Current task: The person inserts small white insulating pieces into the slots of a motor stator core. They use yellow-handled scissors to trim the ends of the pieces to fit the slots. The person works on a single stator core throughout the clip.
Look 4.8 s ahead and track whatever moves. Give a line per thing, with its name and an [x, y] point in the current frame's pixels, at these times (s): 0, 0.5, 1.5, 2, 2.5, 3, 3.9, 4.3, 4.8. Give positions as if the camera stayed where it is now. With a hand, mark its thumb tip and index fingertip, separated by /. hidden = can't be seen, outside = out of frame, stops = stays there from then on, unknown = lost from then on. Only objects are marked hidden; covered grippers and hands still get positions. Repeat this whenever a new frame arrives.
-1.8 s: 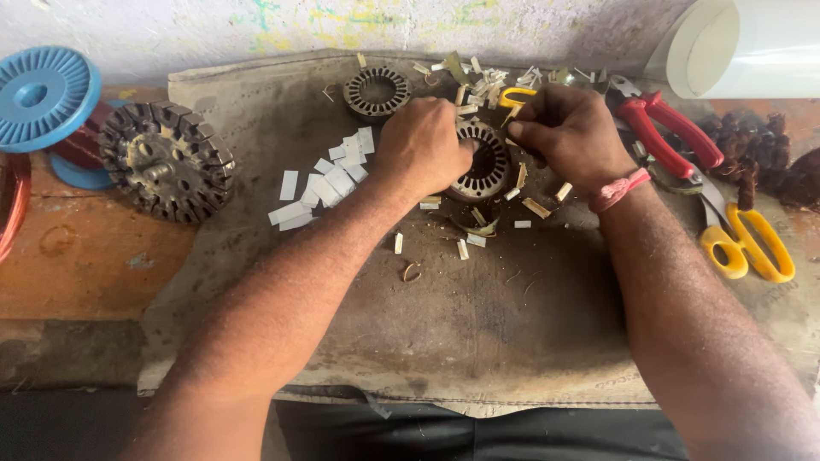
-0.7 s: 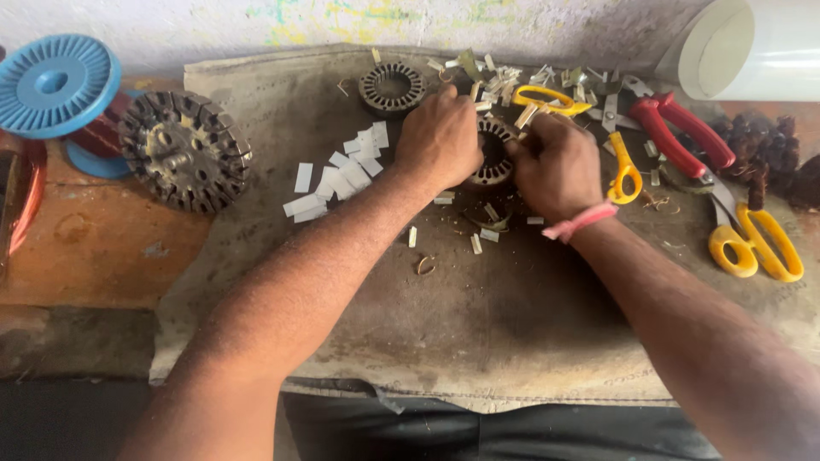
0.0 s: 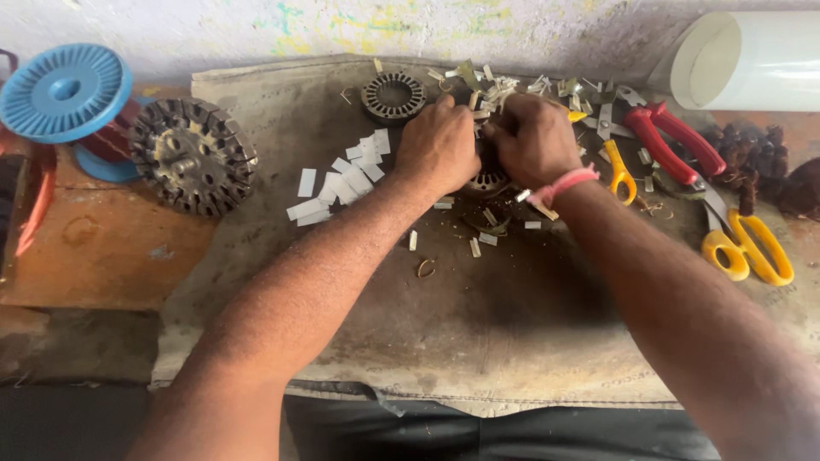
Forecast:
right hand: [490, 130]/[506, 126] [494, 136]/[515, 135] [503, 149]/[522, 145] [505, 152]/[527, 147] [506, 158]/[530, 154] [508, 156]/[528, 154] [507, 151]/[528, 150] [507, 148]/[524, 146] [510, 160]/[527, 156]

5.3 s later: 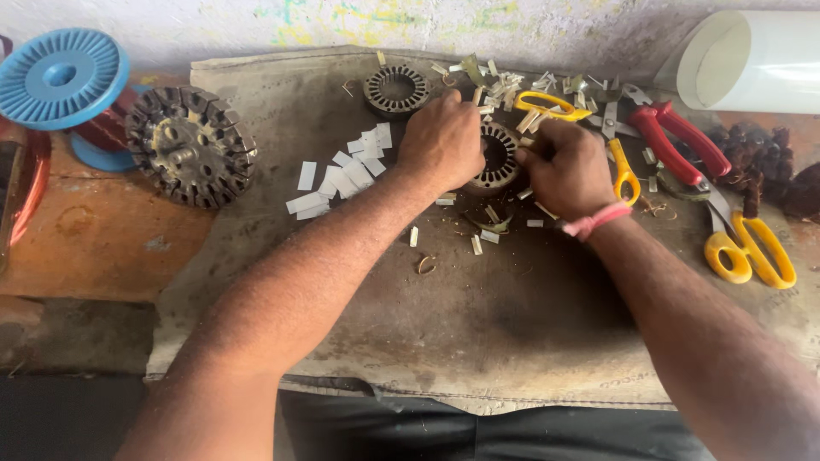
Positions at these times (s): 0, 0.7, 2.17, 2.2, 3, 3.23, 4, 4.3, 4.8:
slotted metal stator core: [489, 159] [489, 159] [494, 157] [493, 157] [514, 152] [515, 150] [485, 147] [503, 155] [493, 165]
dark green sandpaper piece: hidden hidden hidden hidden [581, 110] [573, 112] [566, 118] [571, 117] hidden
left hand: [466, 146]/[460, 134] [468, 146]/[462, 130] [469, 149]/[464, 129] [469, 149]/[464, 130] [509, 148]/[512, 117] [520, 150]/[540, 102] [516, 148]/[495, 116] [515, 107]/[491, 133] [485, 154]/[477, 127]
right hand: [521, 157]/[540, 156] [508, 135]/[528, 134] [514, 154]/[532, 149] [515, 156]/[532, 150] [583, 103]/[599, 116] [580, 100]/[595, 113] [569, 110]/[583, 120] [573, 110]/[583, 116] [526, 153]/[537, 150]

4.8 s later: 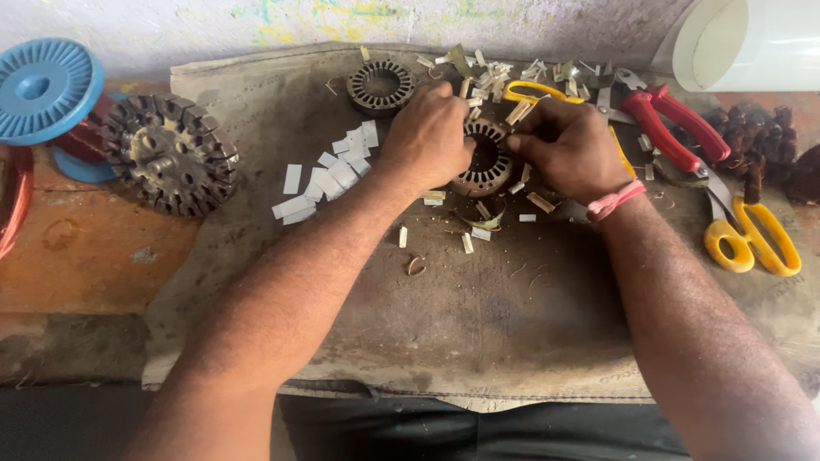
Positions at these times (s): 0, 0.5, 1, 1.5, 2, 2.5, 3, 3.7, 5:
right hand: [511, 143]/[522, 140] [497, 135]/[515, 133] [490, 130]/[506, 122] [487, 122]/[506, 118] [491, 130]/[508, 127] [496, 135]/[514, 131] [503, 146]/[523, 141] [496, 126]/[513, 131] [494, 133]/[513, 138]

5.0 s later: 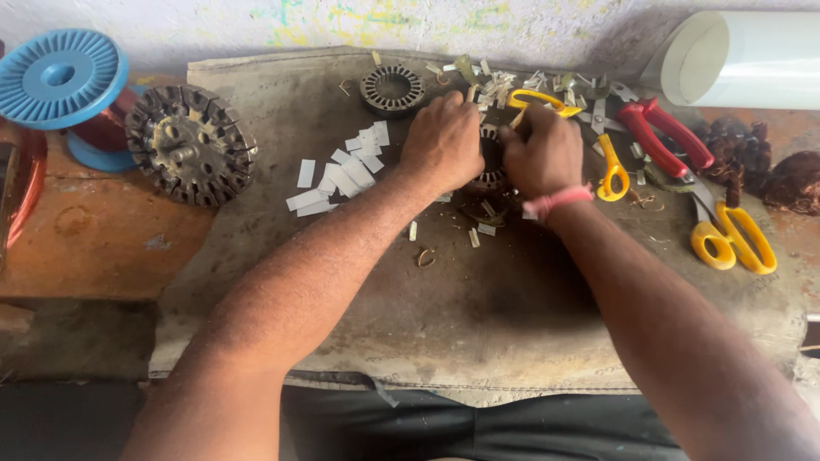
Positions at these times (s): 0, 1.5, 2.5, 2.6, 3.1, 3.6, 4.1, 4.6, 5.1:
slotted metal stator core: [484, 159] [483, 157] [490, 155] [488, 157] [492, 161] [523, 131] [500, 124] [502, 122] [502, 117]
dark green sandpaper piece: hidden hidden hidden hidden [573, 109] [569, 113] [564, 115] [531, 153] hidden
left hand: [464, 145]/[463, 128] [462, 144]/[462, 127] [464, 145]/[463, 125] [467, 144]/[465, 123] [475, 152]/[457, 131] [522, 133]/[521, 100] [511, 127]/[507, 86] [521, 110]/[506, 88] [521, 76]/[495, 98]
right hand: [503, 136]/[521, 141] [503, 135]/[520, 135] [513, 158]/[532, 158] [512, 158]/[534, 159] [576, 89]/[582, 95] [578, 117]/[588, 106] [554, 137]/[566, 118] [518, 164]/[524, 153] [500, 163]/[496, 146]

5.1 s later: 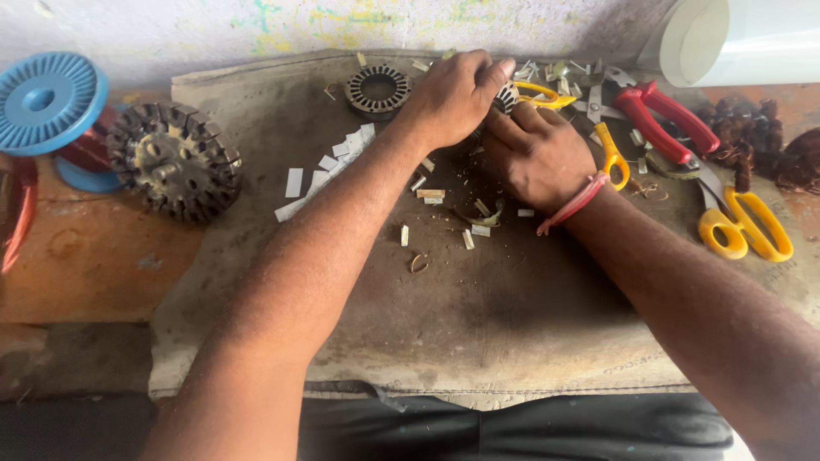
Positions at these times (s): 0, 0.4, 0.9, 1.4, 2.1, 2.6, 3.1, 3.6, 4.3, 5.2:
slotted metal stator core: [493, 105] [494, 110] [493, 111] [492, 107] [490, 107] [490, 110] [485, 117] [488, 121] hidden [495, 119]
yellow-handled scissors: [588, 118] [588, 118] [588, 118] [588, 118] [588, 118] [588, 118] [588, 118] [583, 112] [571, 86] [684, 116]
left hand: [510, 62]/[485, 87] [513, 73]/[488, 95] [510, 73]/[488, 89] [506, 75]/[488, 90] [506, 73]/[487, 90] [509, 77]/[492, 90] [510, 78]/[495, 89] [514, 90]/[499, 98] [545, 106]/[539, 113] [524, 69]/[531, 52]
right hand: [494, 152]/[489, 135] [510, 154]/[495, 138] [492, 149]/[480, 138] [490, 142]/[485, 134] [493, 158]/[480, 145] [500, 155]/[483, 138] [546, 138]/[528, 125] [581, 137]/[607, 119] [602, 103]/[586, 79] [631, 66]/[615, 59]

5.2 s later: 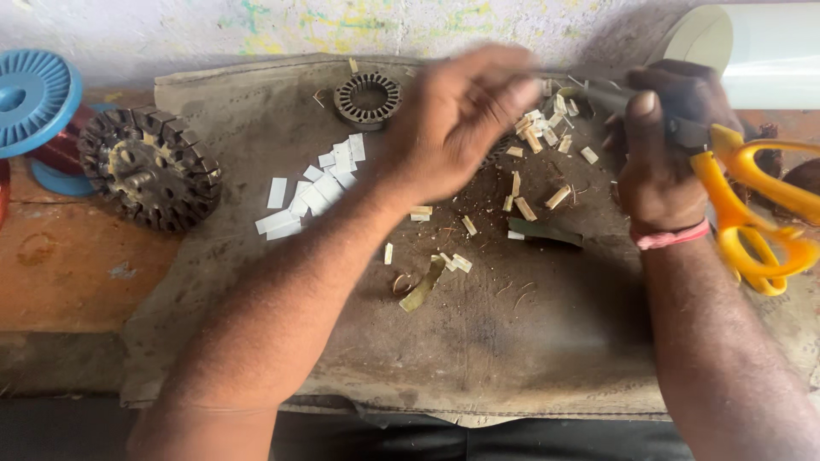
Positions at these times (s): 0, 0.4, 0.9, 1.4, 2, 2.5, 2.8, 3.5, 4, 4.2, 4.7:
slotted metal stator core: [495, 141] [483, 130] [479, 131] [485, 130] [489, 133] [491, 133] [491, 127] [486, 134] stops
yellow-handled scissors: [705, 154] [666, 141] [658, 194] [614, 214] [604, 218] [617, 213] [605, 205] [671, 196] [583, 232] [589, 224] [596, 226]
left hand: [528, 91]/[538, 69] [494, 131]/[490, 100] [482, 94]/[483, 92] [491, 98]/[485, 84] [502, 101]/[497, 85] [508, 102]/[506, 89] [509, 100]/[505, 82] [503, 106]/[496, 86] [510, 110]/[507, 95] stops
right hand: [649, 93]/[632, 81] [555, 158]/[557, 165] [537, 170]/[528, 155] [509, 170]/[505, 155] [519, 172]/[521, 168] [508, 166]/[510, 165] [498, 168]/[500, 171] [557, 157]/[559, 162] [498, 178]/[501, 174] [503, 178]/[511, 175] [505, 174]/[512, 172]

